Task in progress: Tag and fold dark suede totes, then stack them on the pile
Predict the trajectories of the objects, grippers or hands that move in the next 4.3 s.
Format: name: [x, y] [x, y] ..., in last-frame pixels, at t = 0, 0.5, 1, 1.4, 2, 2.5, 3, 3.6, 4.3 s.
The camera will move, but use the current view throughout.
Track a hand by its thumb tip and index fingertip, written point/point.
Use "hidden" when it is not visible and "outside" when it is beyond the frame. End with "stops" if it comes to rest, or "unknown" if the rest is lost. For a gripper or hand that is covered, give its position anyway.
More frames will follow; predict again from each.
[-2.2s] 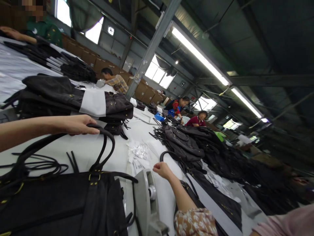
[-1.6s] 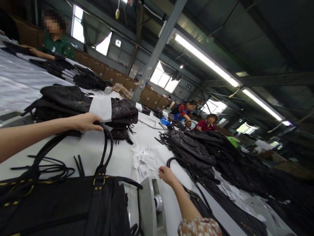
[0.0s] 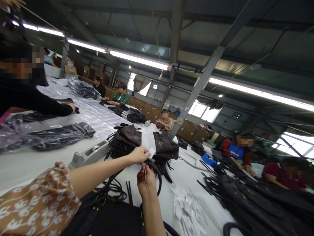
dark suede tote with gold buckles: [113, 220] outside [109, 224] [112, 221] [113, 221] [112, 222] [110, 220] [112, 223] [110, 221]
white paper strip: [150, 156] [149, 156] [150, 158] [149, 154] [151, 156] [152, 155] [151, 155] [152, 150] [151, 150]
left hand: [152, 153]/[148, 155] [147, 159]/[149, 158] [149, 155]/[149, 154] [151, 150]/[149, 151] [150, 154]/[150, 156] [153, 154]/[151, 153] [153, 150]/[152, 151] [156, 143]/[154, 146] [152, 153]/[147, 156]
right hand: [145, 161]/[147, 164] [144, 171]/[146, 171] [149, 161]/[147, 160] [148, 152]/[147, 158] [151, 154]/[150, 158] [151, 155]/[149, 158] [153, 156]/[151, 155] [144, 161]/[143, 154] [143, 162]/[141, 154]

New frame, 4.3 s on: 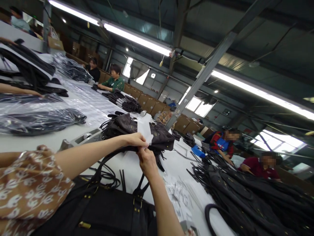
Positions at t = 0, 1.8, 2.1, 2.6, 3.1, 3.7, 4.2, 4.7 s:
dark suede tote with gold buckles: [103, 211] outside outside outside outside outside outside outside
white paper strip: [147, 141] [131, 153] stops
left hand: [149, 145]/[143, 148] [49, 225]/[86, 190] unknown
right hand: [139, 153]/[137, 145] [130, 210]/[133, 197] outside outside outside unknown

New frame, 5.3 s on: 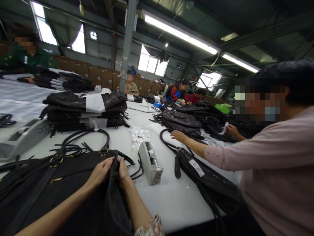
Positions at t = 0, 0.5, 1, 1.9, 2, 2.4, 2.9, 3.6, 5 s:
dark suede tote with gold buckles: [65, 193] [66, 189] [66, 188] [67, 188] [66, 187] [66, 189] [71, 200] [78, 201] [78, 199]
left hand: [115, 160]/[116, 157] [112, 164]/[112, 153] [109, 165]/[110, 154] [112, 164]/[114, 153] [112, 162]/[113, 153] [115, 160]/[117, 150] [113, 160]/[120, 157] [117, 155]/[118, 157] [126, 157]/[118, 161]
right hand: [120, 156]/[111, 159] [114, 165]/[110, 160] [114, 163]/[112, 153] [114, 152]/[112, 153] [113, 154]/[109, 155] [115, 160]/[109, 153] [126, 179]/[122, 172] [134, 224]/[132, 210] [123, 181]/[120, 168]

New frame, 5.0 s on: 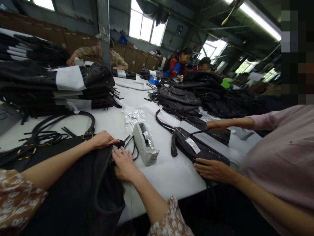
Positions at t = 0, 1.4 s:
dark suede tote with gold buckles: [64, 190] [60, 197]
left hand: [119, 141]/[110, 145] [119, 143]/[116, 147]
right hand: [115, 167]/[111, 154] outside/[118, 194]

